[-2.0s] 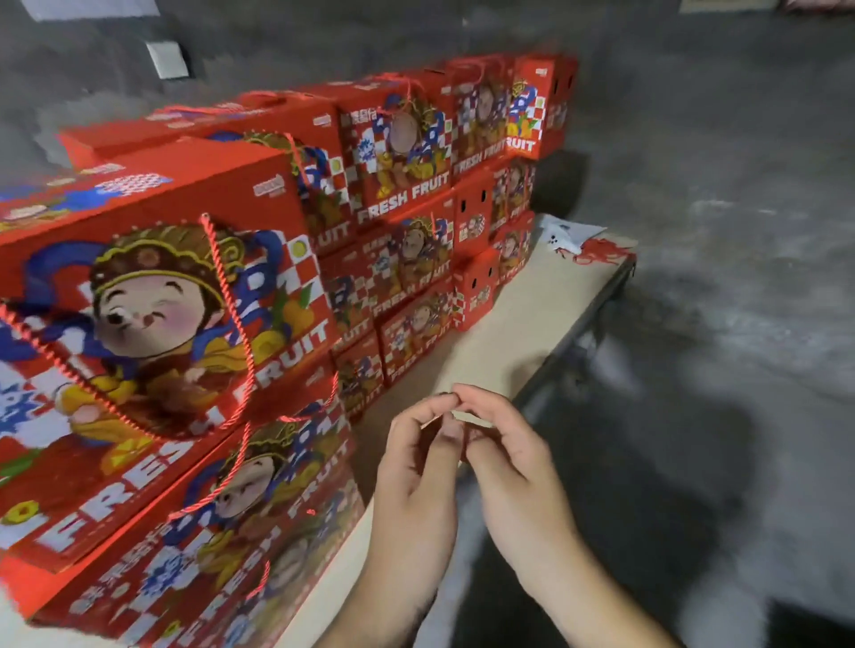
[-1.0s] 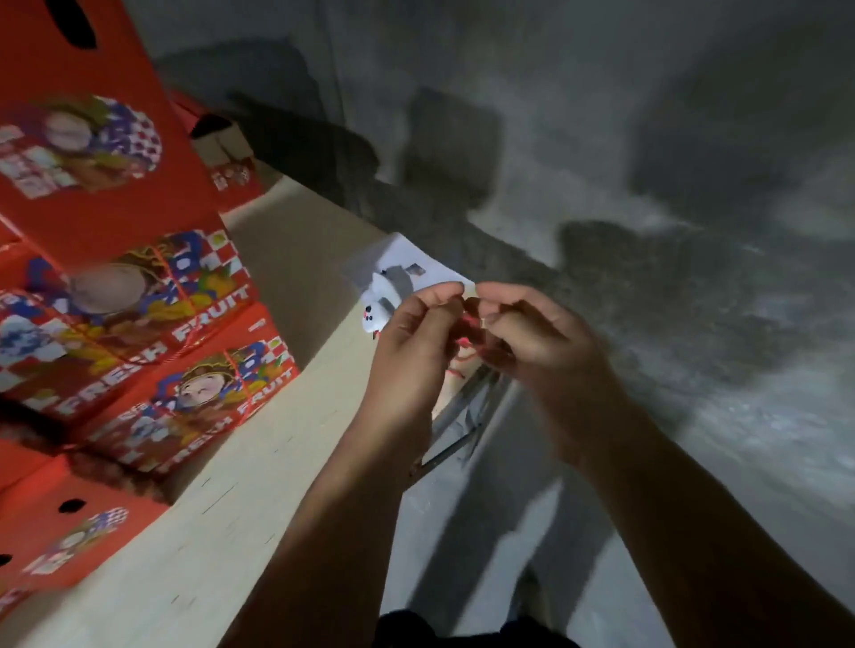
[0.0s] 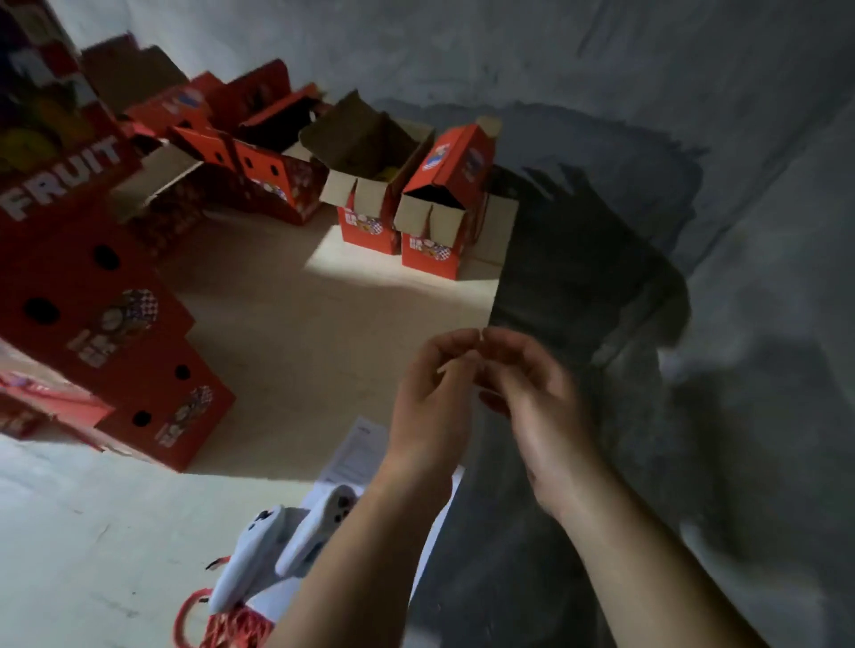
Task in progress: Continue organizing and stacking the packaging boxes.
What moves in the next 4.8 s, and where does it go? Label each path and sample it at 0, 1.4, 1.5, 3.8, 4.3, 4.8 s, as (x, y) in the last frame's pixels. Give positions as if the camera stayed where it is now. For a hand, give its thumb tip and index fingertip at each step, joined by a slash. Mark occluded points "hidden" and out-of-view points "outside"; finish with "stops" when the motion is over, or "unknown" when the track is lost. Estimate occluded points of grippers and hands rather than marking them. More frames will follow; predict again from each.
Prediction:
red fresh fruit gift box: (446, 203) (448, 195) (448, 198) hidden hidden outside
left hand: (469, 363)/(485, 345) (434, 171)/(398, 204) (428, 196)/(407, 213) unknown
right hand: (487, 360)/(475, 333) (479, 125)/(472, 148) (483, 122)/(477, 140) unknown

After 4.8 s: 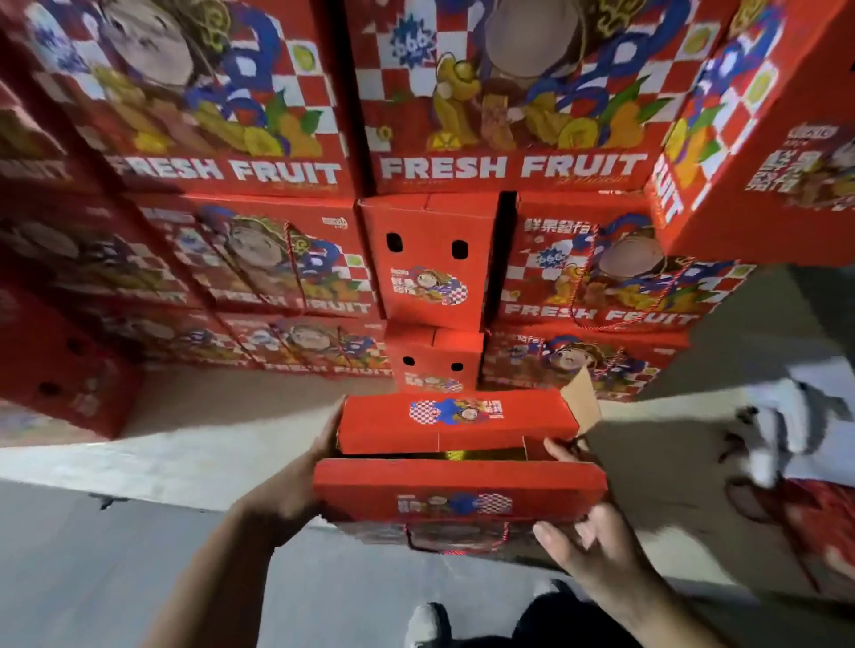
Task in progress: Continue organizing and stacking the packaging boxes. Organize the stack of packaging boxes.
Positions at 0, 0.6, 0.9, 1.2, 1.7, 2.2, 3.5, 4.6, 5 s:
red fresh fruit gift box: (461, 468) (437, 464) (419, 475) (431, 485) (430, 485) (427, 493) stops
left hand: (370, 483)/(356, 397) (364, 390)/(344, 411) (331, 380)/(340, 387) (334, 387)/(378, 396) (354, 382)/(389, 401) (299, 395)/(352, 390) (403, 537)/(390, 452) (389, 530)/(387, 468) (397, 531)/(397, 461)
right hand: (532, 527)/(543, 447) (506, 504)/(525, 437) (503, 503)/(517, 441) (510, 540)/(538, 448) (553, 508)/(520, 461) (535, 530)/(560, 461) (452, 551)/(498, 466) (425, 557)/(455, 468) (427, 560)/(455, 474)

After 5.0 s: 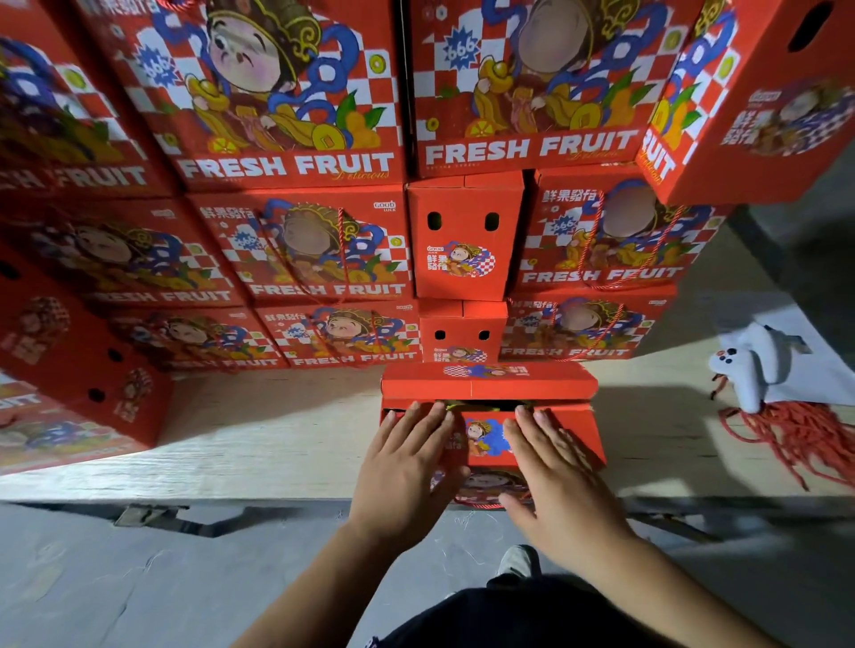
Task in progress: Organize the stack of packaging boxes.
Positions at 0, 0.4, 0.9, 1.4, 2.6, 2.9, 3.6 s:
left hand: (466, 464)/(452, 411) (470, 386)/(458, 333) (473, 403)/(452, 359) (486, 409)/(473, 360) (410, 376)/(394, 345) (404, 378)/(391, 348) (399, 364)/(388, 393)
right hand: (496, 486)/(508, 412) (487, 386)/(494, 336) (484, 402)/(492, 349) (449, 451)/(458, 376) (487, 375)/(506, 336) (482, 404)/(512, 351) (595, 414)/(556, 436)

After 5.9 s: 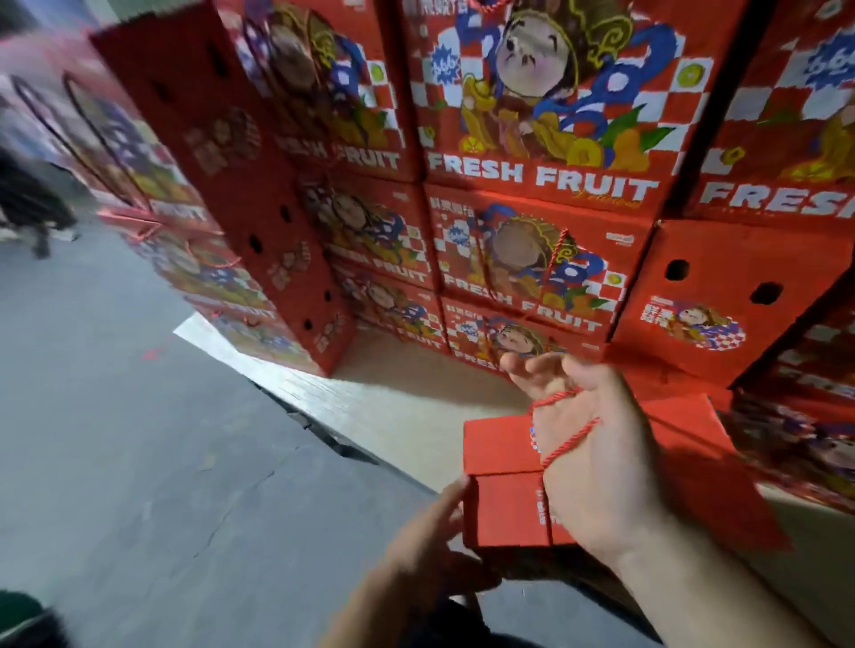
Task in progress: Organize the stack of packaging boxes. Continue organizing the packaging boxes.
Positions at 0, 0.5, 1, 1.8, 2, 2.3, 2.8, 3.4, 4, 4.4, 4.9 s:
red fresh fruit gift box: (594, 481) (378, 347) stops
left hand: (480, 479)/(498, 521) (306, 321)/(301, 328) (435, 364)/(440, 364) outside outside outside outside outside outside outside outside

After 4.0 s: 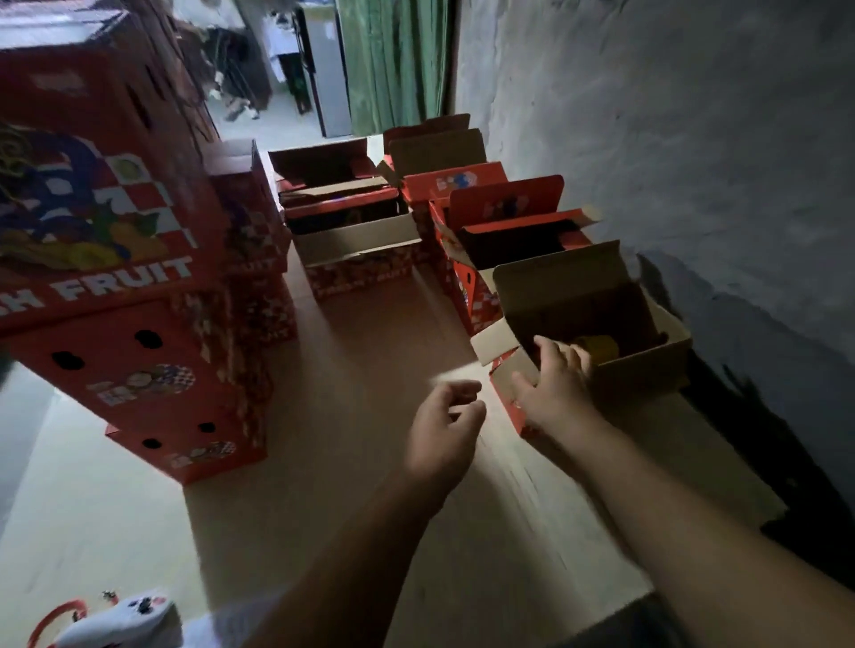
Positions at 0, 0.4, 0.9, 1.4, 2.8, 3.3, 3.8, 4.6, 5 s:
red fresh fruit gift box: (588, 350) (549, 380) (515, 426) (355, 550) outside outside (29, 465) (116, 371) (136, 334)
left hand: (478, 400)/(481, 382) (513, 378)/(482, 358) (443, 417)/(427, 379) (164, 587)/(174, 507) outside outside outside (36, 270)/(58, 266) (67, 242)/(87, 236)
right hand: (513, 370)/(535, 338) (498, 451)/(496, 435) (600, 371)/(595, 350) (418, 493)/(433, 442) outside outside outside/(51, 435) (42, 358)/(96, 403) (47, 345)/(98, 361)

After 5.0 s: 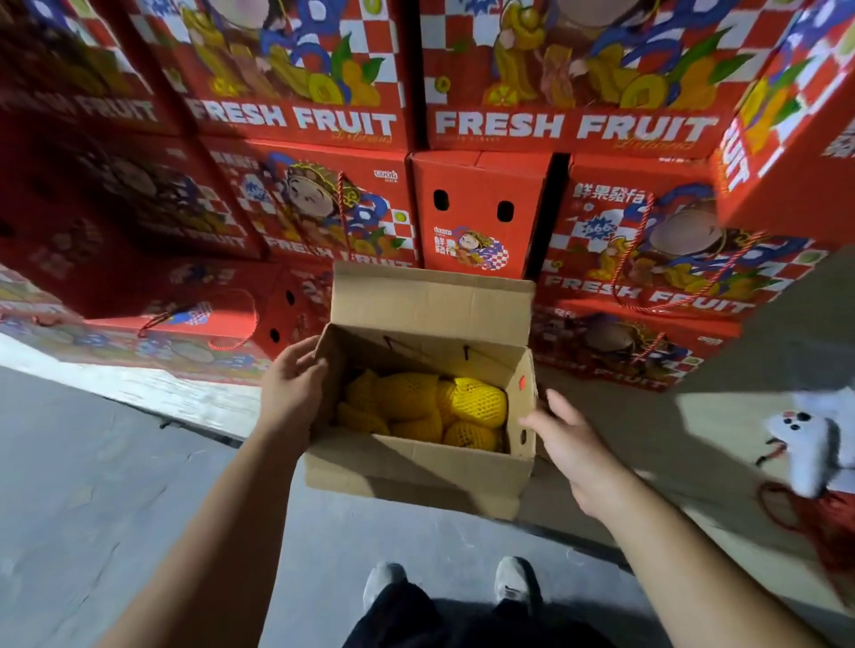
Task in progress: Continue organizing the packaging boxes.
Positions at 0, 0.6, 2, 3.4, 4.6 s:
red fresh fruit gift box: (425, 401) (389, 404) (387, 402) (400, 399) (403, 409)
left hand: (324, 361)/(325, 339) (237, 314)/(270, 317) (318, 363)/(342, 339) (395, 458)/(413, 374) (387, 372)/(404, 317)
right hand: (519, 413)/(544, 385) (479, 455)/(482, 452) (445, 518)/(457, 419) (394, 465)/(433, 381) (448, 397)/(458, 344)

